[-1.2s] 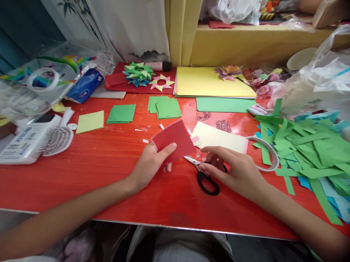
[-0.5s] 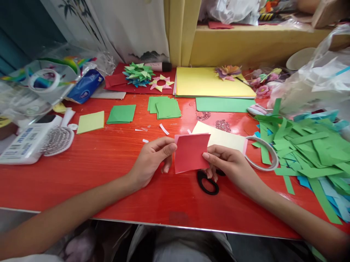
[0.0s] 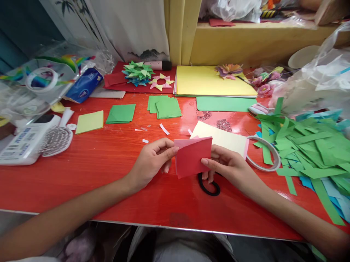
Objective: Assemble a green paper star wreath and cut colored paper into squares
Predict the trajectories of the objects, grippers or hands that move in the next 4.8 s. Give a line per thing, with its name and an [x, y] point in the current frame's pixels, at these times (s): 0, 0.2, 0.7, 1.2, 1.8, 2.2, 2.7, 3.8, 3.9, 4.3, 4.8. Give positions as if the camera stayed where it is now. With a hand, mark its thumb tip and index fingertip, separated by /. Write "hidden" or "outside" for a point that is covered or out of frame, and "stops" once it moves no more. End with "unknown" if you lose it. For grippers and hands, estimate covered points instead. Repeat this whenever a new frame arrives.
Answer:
red paper square: [194, 157] [192, 158] [190, 156] [192, 157] [192, 168] [192, 168] [192, 165] [192, 158] [194, 158] [195, 156] [179, 143]
pale yellow paper square: hidden hidden [172, 160] [173, 136] [108, 120] [82, 113] [89, 121] stops
pink paper square: [183, 143] [183, 144] [181, 142] [185, 141] [182, 151] [181, 151] [182, 147] [181, 147] [180, 148] [182, 147] [172, 149]
left hand: [180, 148]/[175, 156] [179, 147]/[173, 155] [176, 143]/[168, 153] [170, 134]/[157, 142] unknown
right hand: [203, 160]/[197, 158] [201, 161]/[195, 157] [201, 159]/[201, 163] [203, 156]/[202, 162] [202, 163]/[204, 171] [202, 164]/[206, 174] [202, 161]/[204, 170] [205, 153]/[201, 157] [206, 151]/[202, 156] [207, 149]/[203, 155] [202, 160]/[196, 155]

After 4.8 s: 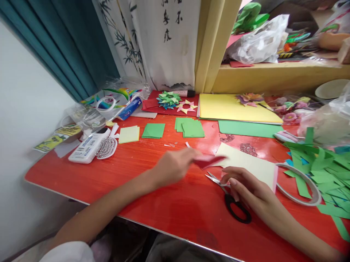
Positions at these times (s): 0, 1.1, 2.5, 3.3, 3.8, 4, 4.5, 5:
red paper square: [209, 160] hidden [147, 115] [150, 103] [149, 104] [151, 105] [150, 103] [160, 103]
pink paper square: [202, 165] hidden [144, 124] [150, 111] [149, 114] [150, 114] [151, 109] [151, 109]
right hand: [230, 179]/[223, 174] [231, 191]/[227, 186] [230, 189]/[226, 185] [232, 189]/[228, 188] [231, 190]/[228, 188] [231, 189]/[228, 188] [231, 189]/[227, 187] [240, 178]/[232, 175]

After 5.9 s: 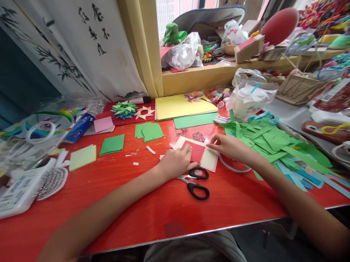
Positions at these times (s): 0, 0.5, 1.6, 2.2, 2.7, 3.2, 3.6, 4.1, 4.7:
red paper square: [194, 151] [195, 151] [189, 139] [187, 140] [188, 143] [185, 140] [186, 139] [187, 142] [184, 139]
stacked pale yellow and pink sheets: [197, 153] [197, 151] [200, 141] [196, 137] [197, 135] [194, 138] stops
right hand: [208, 144]/[214, 147] [203, 147]/[200, 144] [213, 131]/[209, 128] [208, 135]/[206, 129] [209, 137]/[206, 131] [207, 137]/[201, 129] [206, 136]/[201, 131] stops

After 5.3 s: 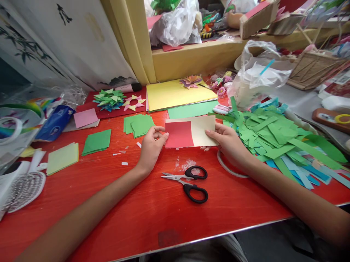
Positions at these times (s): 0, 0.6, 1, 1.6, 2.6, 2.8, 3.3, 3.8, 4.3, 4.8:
red paper square: [179, 135] [179, 133] [179, 131] [178, 129] [184, 133] [184, 132] [163, 130] stops
stacked pale yellow and pink sheets: [191, 132] [192, 130] [193, 129] [190, 125] [198, 123] [198, 123] [170, 120] [170, 120] [172, 121] [171, 118]
black-handled scissors: [188, 181] [188, 181] [188, 181] [188, 181] [188, 181] [188, 181] [188, 182] [192, 190] [202, 156] [206, 157]
left hand: [169, 133]/[166, 131] [170, 133]/[169, 132] [170, 133]/[169, 136] [167, 131]/[165, 137] [179, 140]/[177, 144] [180, 140]/[180, 141] [170, 132]/[171, 143] [168, 130]/[171, 142] [167, 129]/[173, 134] [166, 130]/[172, 134]
right hand: [204, 131]/[198, 124] [206, 130]/[199, 122] [208, 128]/[201, 121] [211, 124]/[203, 120] [198, 135]/[198, 142] [199, 135]/[199, 144] [191, 177]/[193, 171] [203, 194]/[191, 187] [197, 168]/[188, 157] [194, 162]/[191, 160]

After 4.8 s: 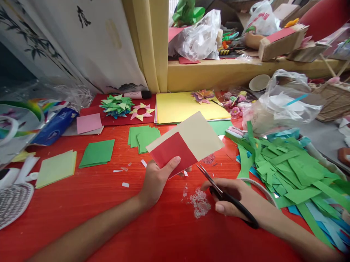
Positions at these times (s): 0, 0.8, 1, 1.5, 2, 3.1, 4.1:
red paper square: [173, 154] [182, 161] [182, 161] [183, 162] [185, 166] [189, 170] [193, 175]
stacked pale yellow and pink sheets: [186, 144] [197, 152] [197, 151] [198, 153] [199, 155] [203, 162] [206, 165]
left hand: [180, 157]/[185, 163] [188, 167]/[187, 170] [188, 168]/[188, 170] [189, 167]/[189, 174] [190, 171]/[188, 174] [195, 176]/[197, 176] [199, 180]/[200, 186]
right hand: [212, 206]/[203, 195] [209, 202]/[200, 188] [208, 202]/[201, 191] [205, 203]/[204, 196] [203, 199]/[205, 199] [199, 193]/[215, 204] [200, 188]/[213, 204]

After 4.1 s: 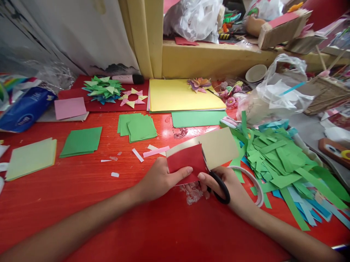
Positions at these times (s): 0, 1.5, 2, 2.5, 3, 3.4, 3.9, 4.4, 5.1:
red paper square: [187, 164] [191, 168] [197, 155] [169, 138] [176, 141] [175, 141] [189, 164] [192, 180] [186, 162]
stacked pale yellow and pink sheets: [201, 153] [193, 163] [201, 154] [173, 137] [180, 140] [179, 139] [193, 162] [193, 174] [186, 156]
black-handled scissors: [212, 177] [223, 158] [233, 153] [218, 166] [215, 173] [219, 169] [224, 160] [227, 160] [216, 173]
left hand: [193, 168]/[194, 174] [194, 169]/[191, 170] [185, 155]/[184, 147] [173, 143]/[175, 154] [178, 148]/[180, 158] [179, 148]/[180, 159] [188, 158]/[185, 162] [195, 175]/[191, 179] [186, 158]/[186, 163]
right hand: [194, 176]/[206, 191] [206, 164]/[208, 160] [214, 159]/[219, 154] [203, 173]/[200, 163] [200, 181]/[198, 174] [204, 173]/[200, 164] [205, 171]/[208, 161] [210, 165]/[211, 152] [201, 180]/[208, 185]

